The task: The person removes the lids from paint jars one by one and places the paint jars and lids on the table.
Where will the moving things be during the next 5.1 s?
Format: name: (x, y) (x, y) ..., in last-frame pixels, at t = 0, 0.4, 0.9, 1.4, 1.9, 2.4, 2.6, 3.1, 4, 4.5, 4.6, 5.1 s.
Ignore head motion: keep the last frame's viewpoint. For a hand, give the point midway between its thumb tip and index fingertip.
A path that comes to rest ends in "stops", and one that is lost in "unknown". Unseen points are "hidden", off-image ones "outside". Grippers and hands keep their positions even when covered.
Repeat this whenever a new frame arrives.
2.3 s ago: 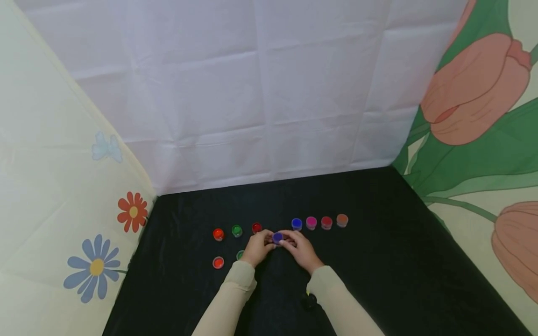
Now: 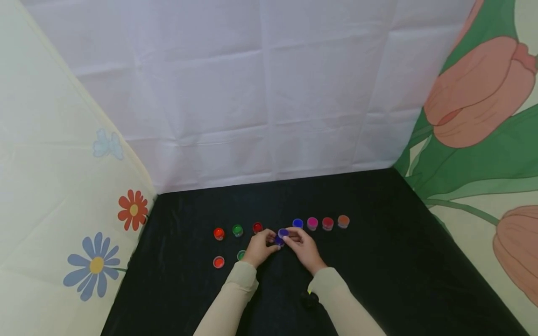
purple paint jar: (279, 241) (279, 238) (277, 230) stops
purple paint jar lid: (283, 233) (292, 239) (286, 249) (282, 252) (283, 253) hidden hidden hidden hidden hidden hidden hidden
blue paint jar: (298, 225) (298, 225) (298, 225) (298, 225) (298, 225) (298, 225) (298, 225) (297, 227) (296, 239) stops
blue paint jar lid: (298, 222) (298, 222) (298, 222) (298, 222) (298, 222) (298, 222) (298, 222) (297, 223) (296, 235) stops
left hand: (289, 242) (289, 239) (288, 231) (287, 228) (286, 228) (295, 234) (302, 234) (305, 230) (304, 238) stops
right hand: (295, 234) (303, 240) (294, 250) (289, 254) (290, 254) (308, 241) (315, 234) (315, 231) (311, 238) stops

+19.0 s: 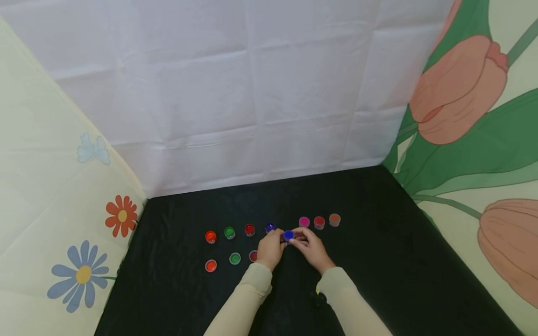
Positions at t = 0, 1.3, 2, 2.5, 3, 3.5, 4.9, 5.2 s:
blue paint jar lid: (288, 235) (288, 235) (289, 235) (289, 235) (289, 235) (290, 233) (296, 246) (294, 252)
right hand: (302, 236) (302, 236) (301, 236) (300, 236) (302, 236) (302, 234) (305, 247) (302, 254)

